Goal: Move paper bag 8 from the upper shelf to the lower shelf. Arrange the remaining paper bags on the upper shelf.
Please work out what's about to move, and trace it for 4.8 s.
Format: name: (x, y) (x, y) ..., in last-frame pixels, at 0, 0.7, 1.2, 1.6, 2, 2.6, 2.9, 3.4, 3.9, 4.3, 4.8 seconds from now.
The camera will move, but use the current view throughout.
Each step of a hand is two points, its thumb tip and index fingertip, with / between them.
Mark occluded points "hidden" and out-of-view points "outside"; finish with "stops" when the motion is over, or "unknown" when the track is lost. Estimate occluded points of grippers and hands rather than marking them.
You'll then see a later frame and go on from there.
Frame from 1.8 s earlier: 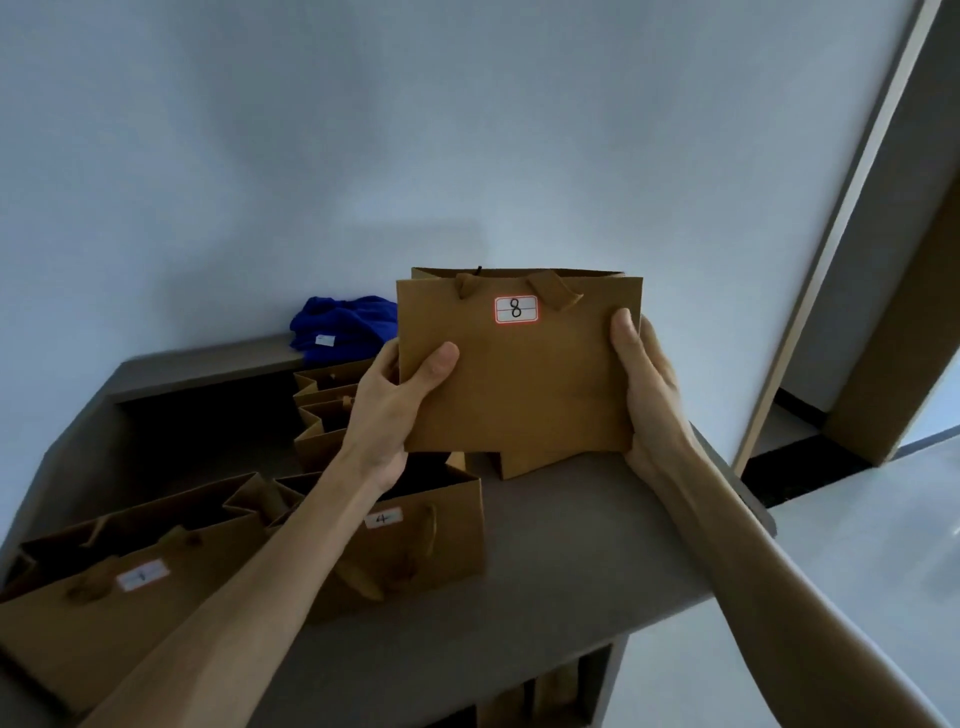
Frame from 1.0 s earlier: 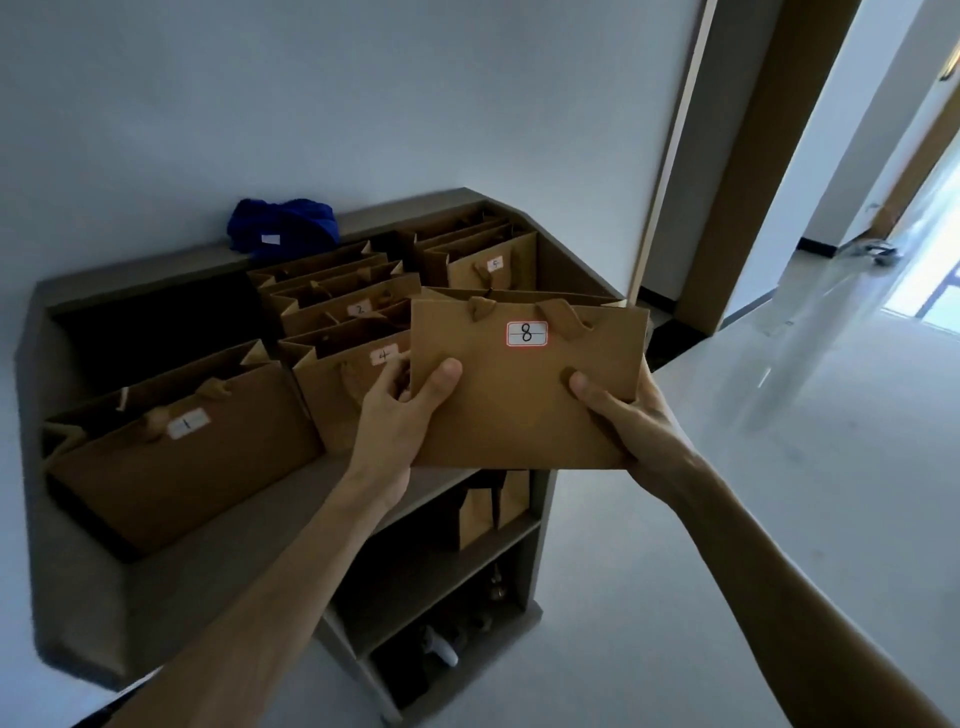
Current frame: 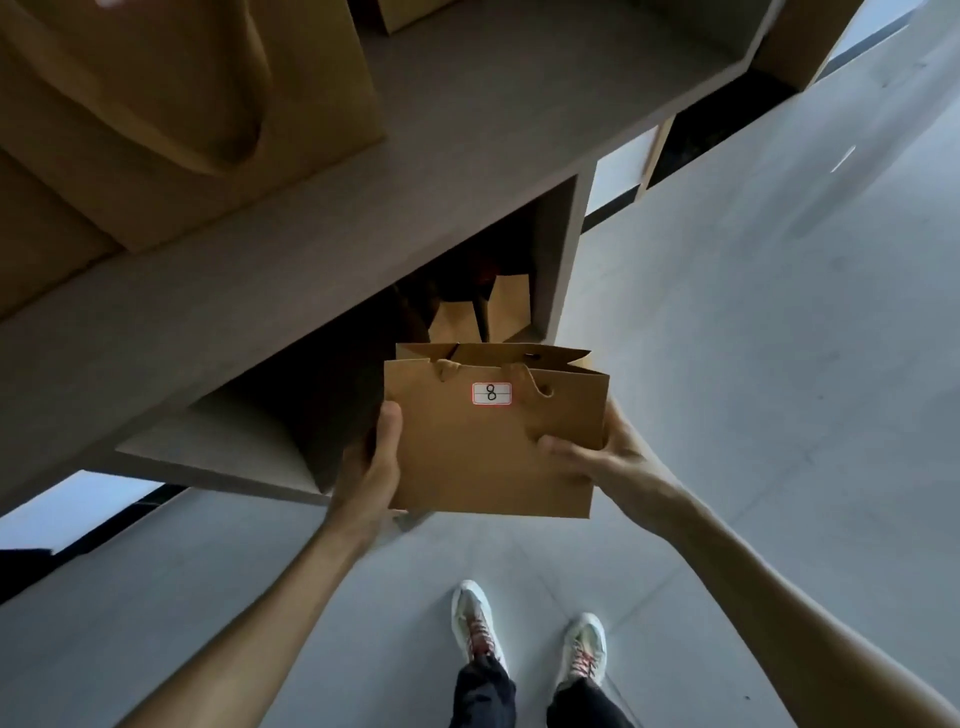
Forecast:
brown paper bag labeled 8: (494, 435) (416, 390) (396, 405) (381, 375) (373, 339) (409, 371) (409, 371) (409, 371) (409, 371) hidden hidden
brown paper bag labeled 5: (413, 12) (413, 12) (413, 12) (413, 12) (413, 12) (413, 12) (413, 12) (413, 12) (413, 12) outside outside
left hand: (398, 404)/(411, 403) (349, 377)/(347, 363) (346, 393)/(345, 382) (348, 383)/(344, 367) (350, 359)/(339, 341) (349, 389)/(353, 376) (384, 350)/(401, 335) unknown
right hand: (542, 439)/(555, 383) (443, 414)/(466, 360) (450, 466)/(442, 396) (422, 425)/(434, 401) (411, 379)/(447, 372) (455, 387)/(459, 384) (519, 284)/(512, 280) outside outside outside outside

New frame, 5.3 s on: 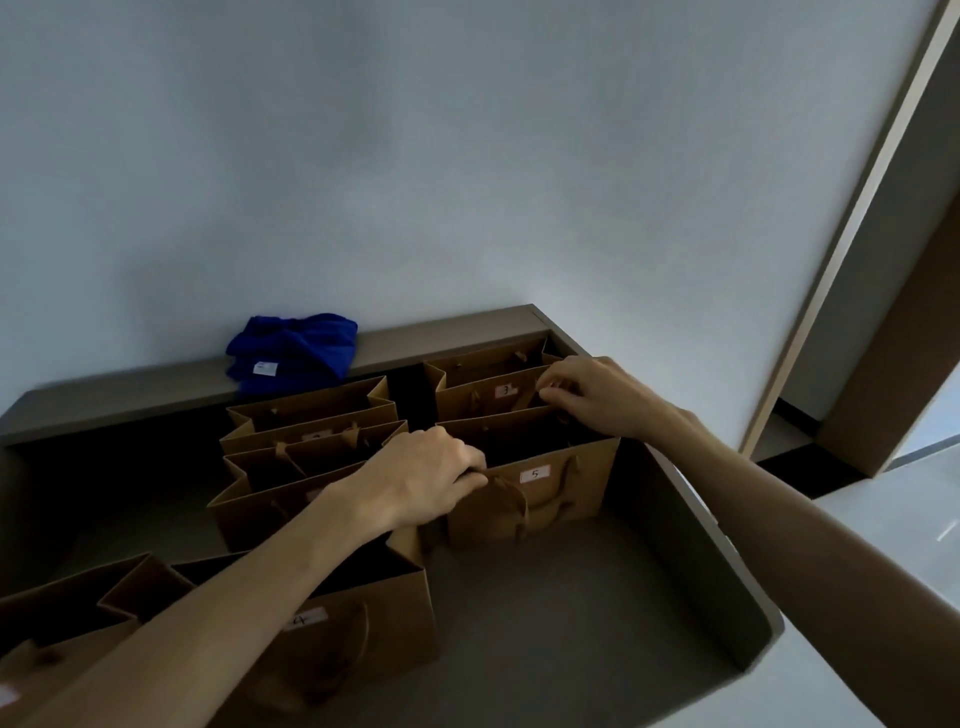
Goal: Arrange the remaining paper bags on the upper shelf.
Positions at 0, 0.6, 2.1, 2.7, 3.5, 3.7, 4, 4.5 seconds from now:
brown paper bag labeled 5: (530, 483) (517, 464) stops
brown paper bag labeled 4: (330, 633) (330, 633) (330, 633) (322, 634) (454, 587) stops
brown paper bag labeled 2: (285, 488) (285, 488) (285, 488) (285, 488) (285, 488) (294, 520) (285, 514) (85, 558)
brown paper bag labeled 1: (60, 638) (60, 638) (60, 638) (74, 691) (97, 685) (104, 665) stops
left hand: (491, 467)/(496, 463) (466, 393)/(468, 382) (154, 500)/(186, 485) (6, 626)/(35, 603) (131, 651)/(158, 630) (72, 614)/(112, 593) outside outside
right hand: (543, 389)/(537, 393) (524, 376)/(519, 379) (395, 525)/(375, 511) (254, 637)/(267, 608) (368, 508)/(371, 499) (332, 471)/(323, 452) (299, 484)/(291, 475) (101, 533)/(98, 537)

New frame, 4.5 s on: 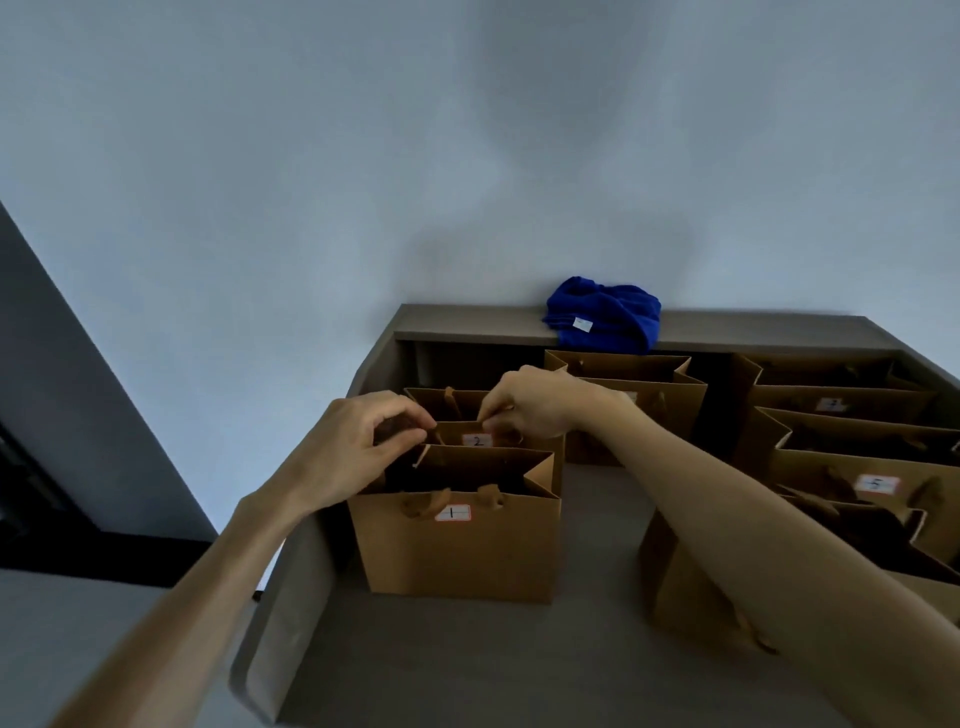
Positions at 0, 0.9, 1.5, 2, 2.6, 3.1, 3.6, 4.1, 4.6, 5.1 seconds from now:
brown paper bag labeled 3: (830, 395) (830, 395) (830, 395) (830, 395) (847, 393) (852, 356) (752, 279) (508, 292) (456, 327) (463, 378)
left hand: (421, 436)/(434, 425) (694, 445)/(700, 435) (742, 485)/(752, 486) (807, 407)/(800, 405) (800, 393)/(801, 387) (810, 315)/(810, 304) (691, 236)/(690, 222) (447, 247)/(452, 241) (390, 296)/(396, 287) (405, 367)/(414, 369)
right hand: (487, 421)/(476, 423) (808, 462)/(791, 455) (916, 443)/(884, 429) (908, 457)/(893, 454) (942, 385)/(923, 384) outside/(949, 321) (866, 238)/(854, 235) (586, 251)/(576, 253) (518, 287)/(510, 292) (516, 376)/(517, 383)

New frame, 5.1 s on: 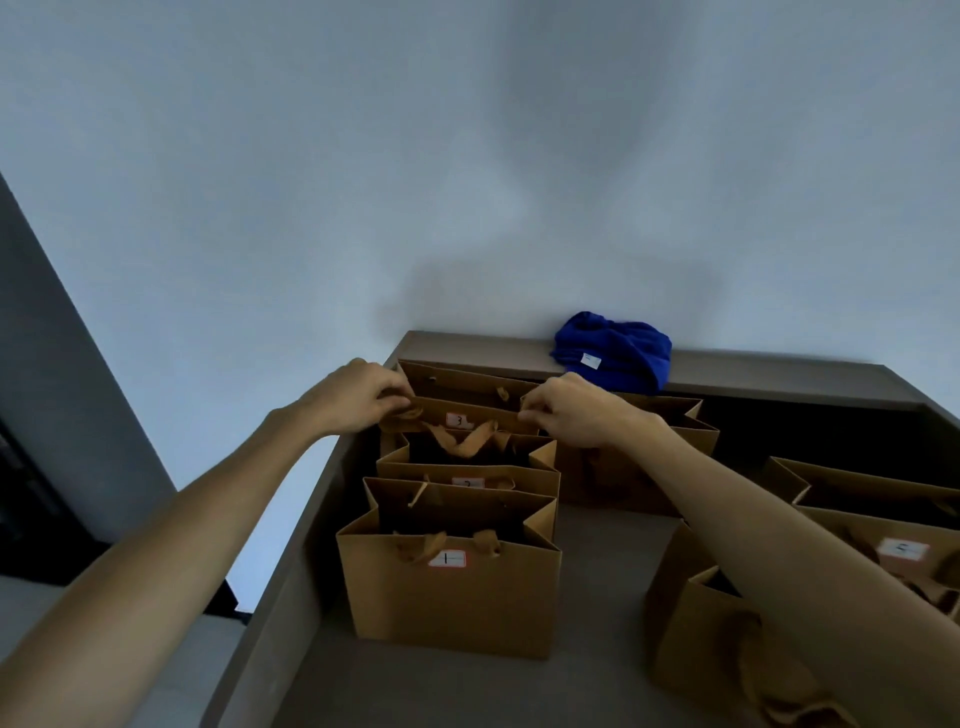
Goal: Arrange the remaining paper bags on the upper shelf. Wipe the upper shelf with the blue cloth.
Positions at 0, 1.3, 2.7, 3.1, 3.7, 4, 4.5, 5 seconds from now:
brown paper bag labeled 5: (878, 540) (878, 540) (843, 537) (671, 482) (687, 486) stops
brown paper bag labeled 4: (735, 645) (735, 645) (758, 645) (673, 613) (674, 605) stops
brown paper bag labeled 7: (630, 458) (650, 455) (657, 421) (657, 421) (636, 414) stops
left hand: (407, 399)/(416, 401) (656, 426)/(665, 411) (750, 537)/(755, 535) (668, 512)/(679, 511) (650, 490)/(662, 479) (605, 531)/(614, 517) (684, 486)/(694, 473) (687, 489)/(694, 478)
right hand: (519, 414)/(521, 420) (939, 463)/(915, 462) (895, 505)/(870, 501) (734, 469)/(712, 461) (740, 419)/(721, 412) (782, 451)/(765, 442) (646, 345)/(652, 311) (610, 356)/(615, 336)

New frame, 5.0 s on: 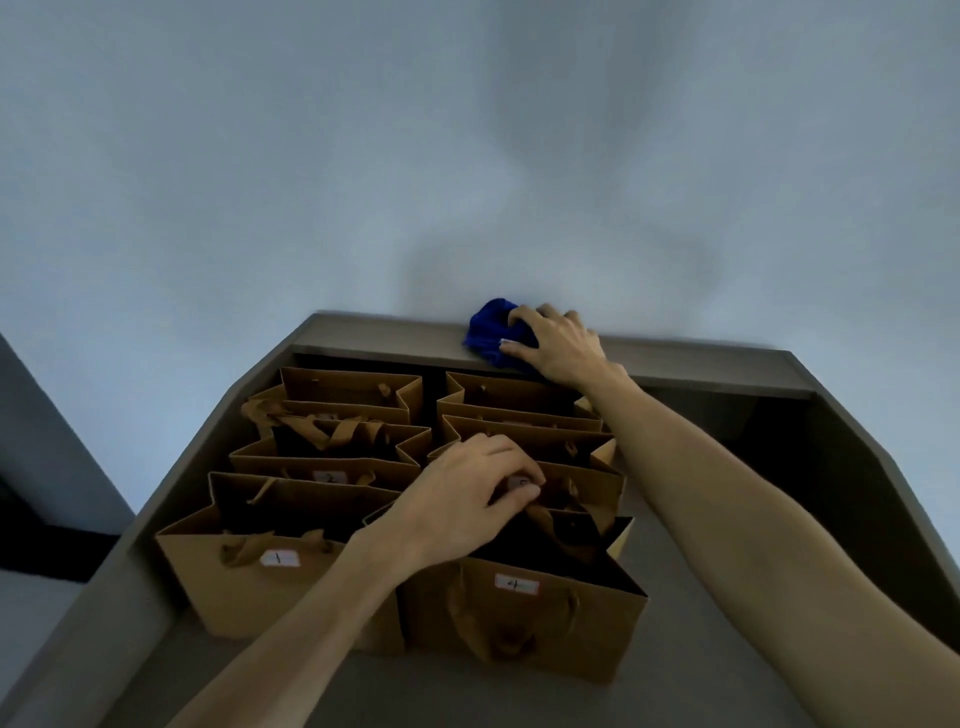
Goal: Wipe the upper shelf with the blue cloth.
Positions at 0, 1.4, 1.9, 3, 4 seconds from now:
blue cloth: (507, 332) (658, 469) (715, 623) outside outside
left hand: (536, 485)/(548, 473) (605, 459)/(601, 427) (608, 462)/(598, 431) stops
right hand: (504, 342)/(514, 320) (615, 457)/(619, 431) (655, 624)/(659, 584) outside/(678, 714) outside/(730, 719)

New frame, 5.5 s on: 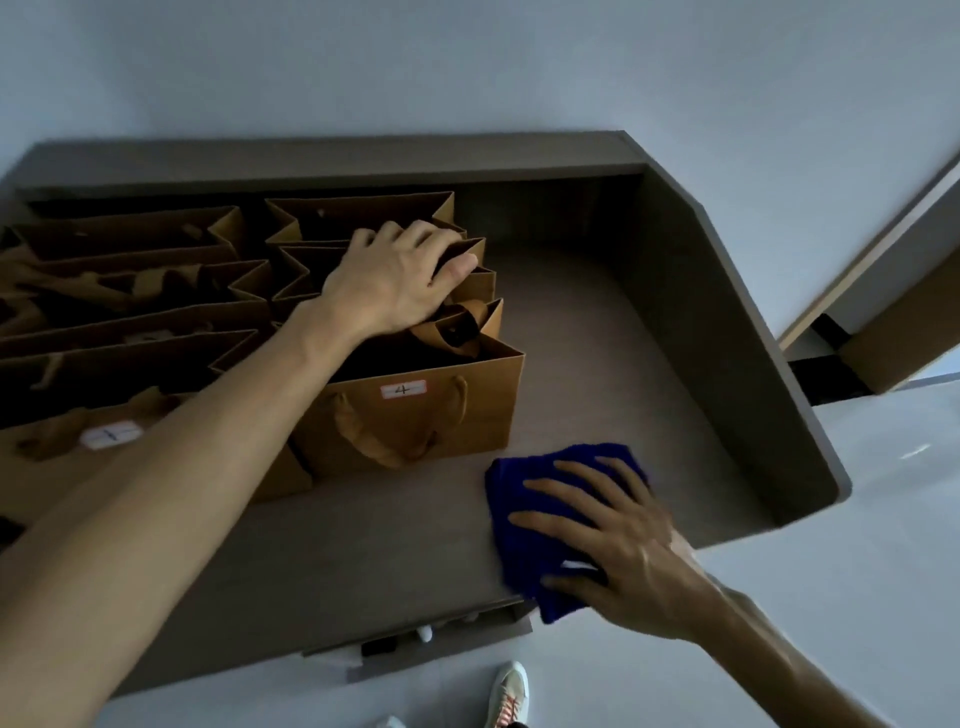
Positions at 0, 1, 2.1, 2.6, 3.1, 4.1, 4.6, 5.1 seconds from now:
brown paper bag labeled 5: (458, 285) (458, 285) (447, 293) (568, 249) (628, 245) (584, 254) stops
brown paper bag labeled 4: (408, 405) (408, 405) (395, 394) (538, 348) (600, 337) (621, 344) stops
brown paper bag labeled 7: (363, 218) (363, 218) (372, 232) (509, 206) (560, 197) (550, 207) stops
blue cloth: (567, 522) (607, 489) (395, 532) (410, 497) (407, 503) (381, 385) (382, 408) (378, 354)
left hand: (469, 255)/(454, 233) (465, 254)/(453, 232) (438, 310)/(446, 299) (579, 271)/(574, 266) (633, 273)/(626, 241) (219, 255)/(216, 243) (219, 250)/(221, 251) (218, 250)/(223, 252)
right hand: (546, 570)/(518, 503) (582, 519)/(561, 460) (404, 577)/(352, 534) (451, 588)/(393, 550) (386, 552)/(348, 519) (336, 412)/(338, 356) (334, 445)/(350, 383) (333, 381)/(343, 328)

